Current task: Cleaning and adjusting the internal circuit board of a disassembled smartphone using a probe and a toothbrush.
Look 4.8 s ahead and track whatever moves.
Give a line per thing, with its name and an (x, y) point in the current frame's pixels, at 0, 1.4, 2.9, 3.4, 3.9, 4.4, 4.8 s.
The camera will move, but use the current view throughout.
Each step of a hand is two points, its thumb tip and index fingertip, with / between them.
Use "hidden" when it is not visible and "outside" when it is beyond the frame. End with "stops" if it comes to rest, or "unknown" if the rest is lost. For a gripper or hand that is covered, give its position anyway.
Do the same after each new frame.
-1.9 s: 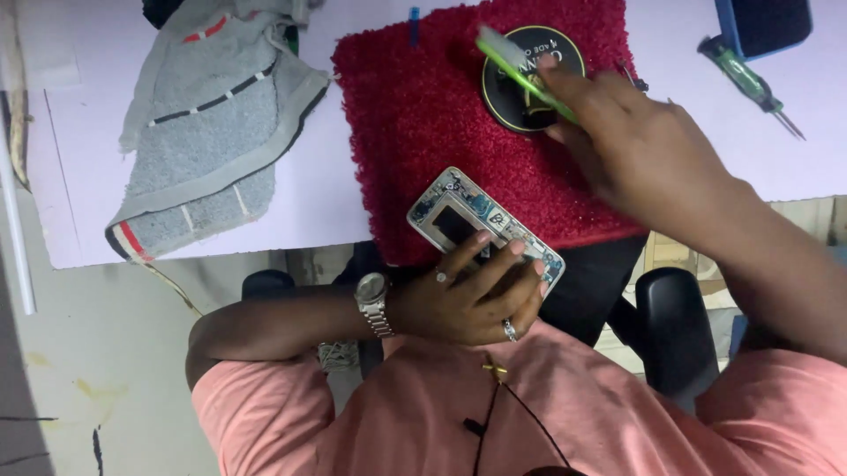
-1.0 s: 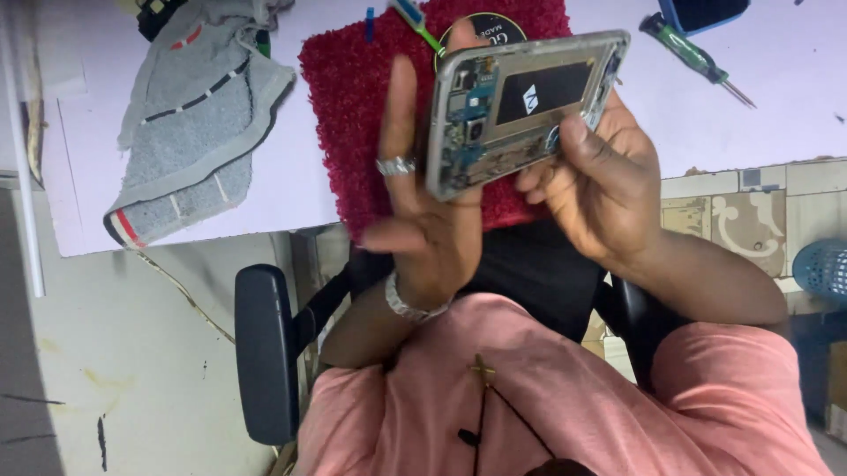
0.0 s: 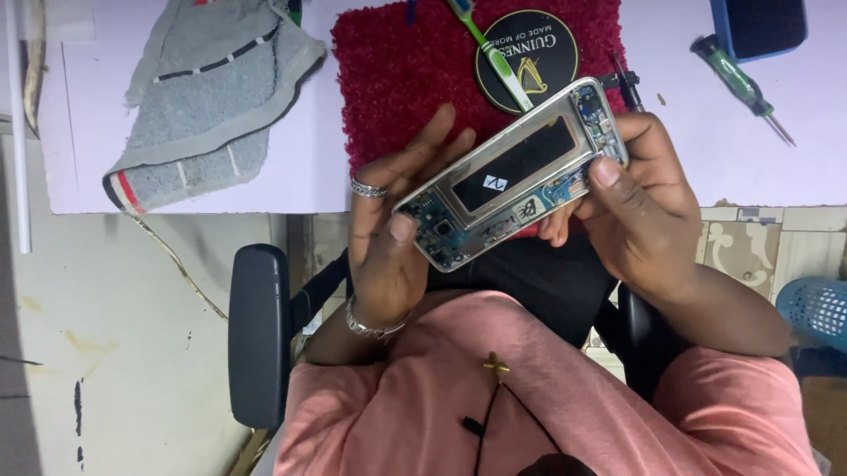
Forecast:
disassembled smartphone: (511, 173) (482, 222) stops
left hand: (407, 217)/(426, 157) (512, 234)/(518, 222) (517, 215)/(516, 205) (517, 217)/(517, 203) (515, 224)/(518, 204) (515, 229)/(516, 207) (508, 227)/(513, 210)
right hand: (597, 169)/(591, 152) (536, 101)/(540, 85) (581, 247)/(538, 207) (582, 242)/(532, 199) (573, 240)/(528, 193) (541, 221)/(491, 177) (529, 214)/(476, 168)

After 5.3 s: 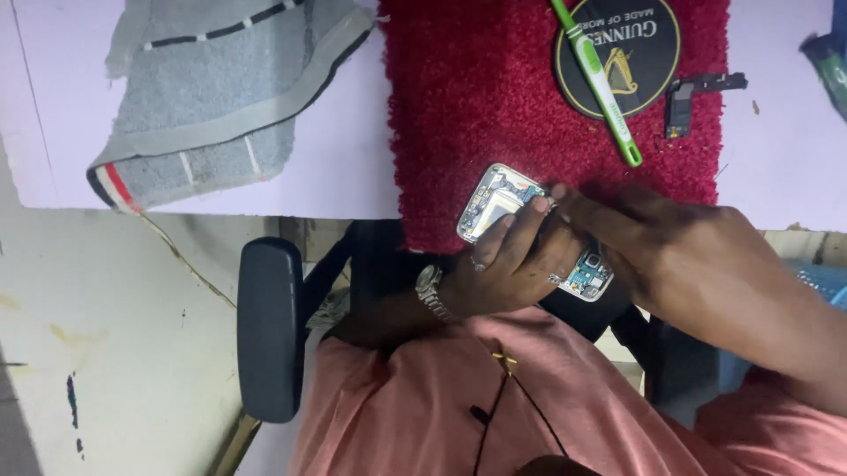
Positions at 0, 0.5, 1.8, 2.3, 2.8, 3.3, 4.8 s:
green and white toothbrush: (590, 66) (590, 66) (590, 66) (590, 66) (590, 76) (671, 240) (655, 233)
black metal-tipped probe with purple cap: hidden hidden hidden (695, 76) (751, 14) hidden hidden
right hand: (592, 246)/(558, 195) (568, 217)/(530, 177) (564, 207)/(522, 169) (676, 113)/(685, 32) (619, 127)/(624, 45) (709, 280)/(679, 231) (687, 266)/(648, 222)

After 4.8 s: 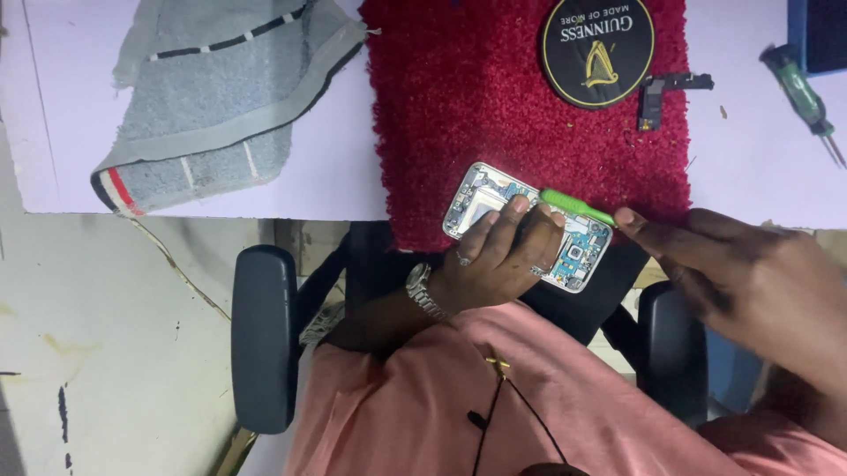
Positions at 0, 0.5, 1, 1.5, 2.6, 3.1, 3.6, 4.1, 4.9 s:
green and white toothbrush: (629, 225) (692, 235) (567, 148) (567, 148) (567, 148) (593, 171) (635, 209) (613, 156) (601, 142)
black metal-tipped probe with purple cap: hidden hidden hidden hidden (587, 210) (682, 222) (717, 254) (685, 197) hidden
right hand: (660, 255)/(620, 213) (730, 268)/(692, 219) (609, 120)/(621, 74) outside/(748, 27) (612, 227)/(607, 198) (638, 218)/(630, 157) (658, 251)/(637, 211) (648, 175)/(674, 119) (570, 198)/(526, 168)

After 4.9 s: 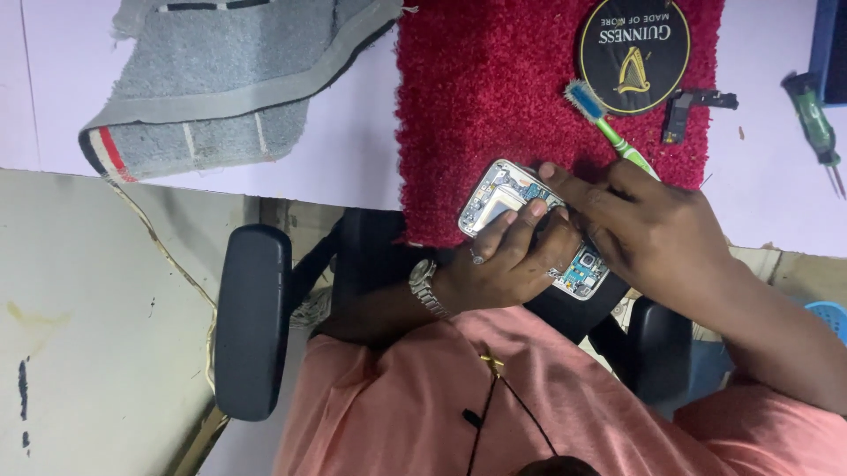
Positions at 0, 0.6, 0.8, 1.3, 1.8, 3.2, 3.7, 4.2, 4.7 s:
black metal-tipped probe with purple cap: hidden hidden hidden hidden (527, 155) (531, 170) (527, 193) (485, 201) (516, 159)
right hand: (588, 205)/(548, 170) (583, 199)/(544, 172) (583, 197)/(548, 175) (587, 174)/(538, 164) (583, 152)/(535, 149) (579, 191)/(546, 169) (538, 183)/(512, 159) (543, 155)/(528, 173) (522, 161)/(509, 149)

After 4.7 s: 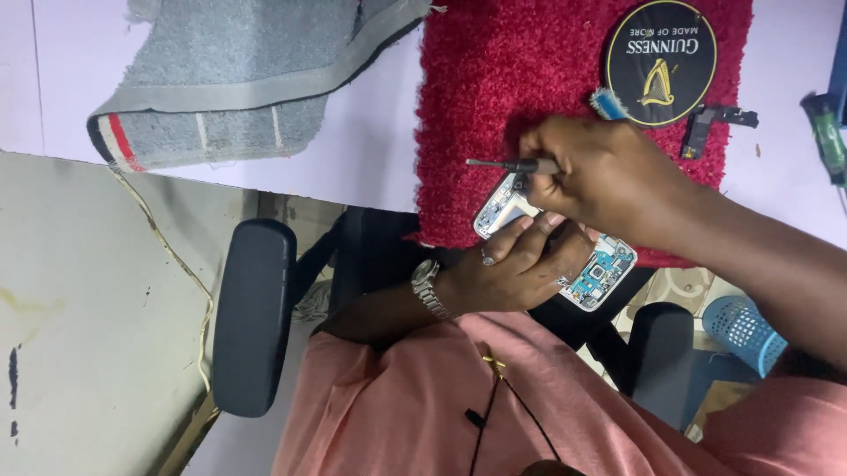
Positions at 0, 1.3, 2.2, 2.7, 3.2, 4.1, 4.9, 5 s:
black metal-tipped probe with purple cap: (532, 167) (514, 190) (615, 154) hidden hidden hidden (612, 211) (613, 210)
right hand: (539, 169)/(526, 156) (541, 174)/(538, 165) (593, 178)/(605, 99) (599, 203)/(564, 186) (586, 216)/(554, 181) (597, 212)/(554, 189) (579, 221)/(559, 190) (582, 218)/(558, 189)

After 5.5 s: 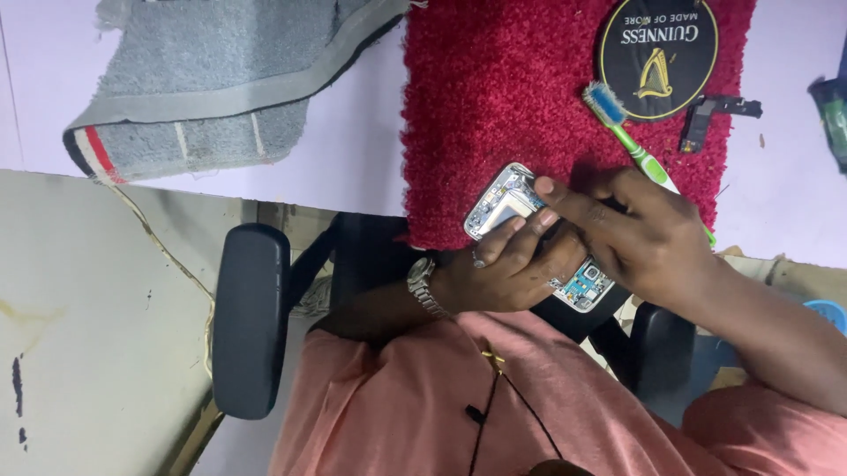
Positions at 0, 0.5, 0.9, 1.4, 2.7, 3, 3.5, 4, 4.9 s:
black metal-tipped probe with purple cap: (609, 204) (612, 206) (609, 200) (596, 197) (604, 190) (590, 164) (580, 169) (519, 203) (528, 174)
right hand: (585, 202)/(552, 185) (588, 209)/(554, 187) (578, 201)/(548, 183) (576, 208)/(555, 183) (581, 197)/(568, 168) (588, 179)/(586, 149) (534, 170)/(529, 153) (557, 161)/(537, 167) (531, 179)/(531, 159)

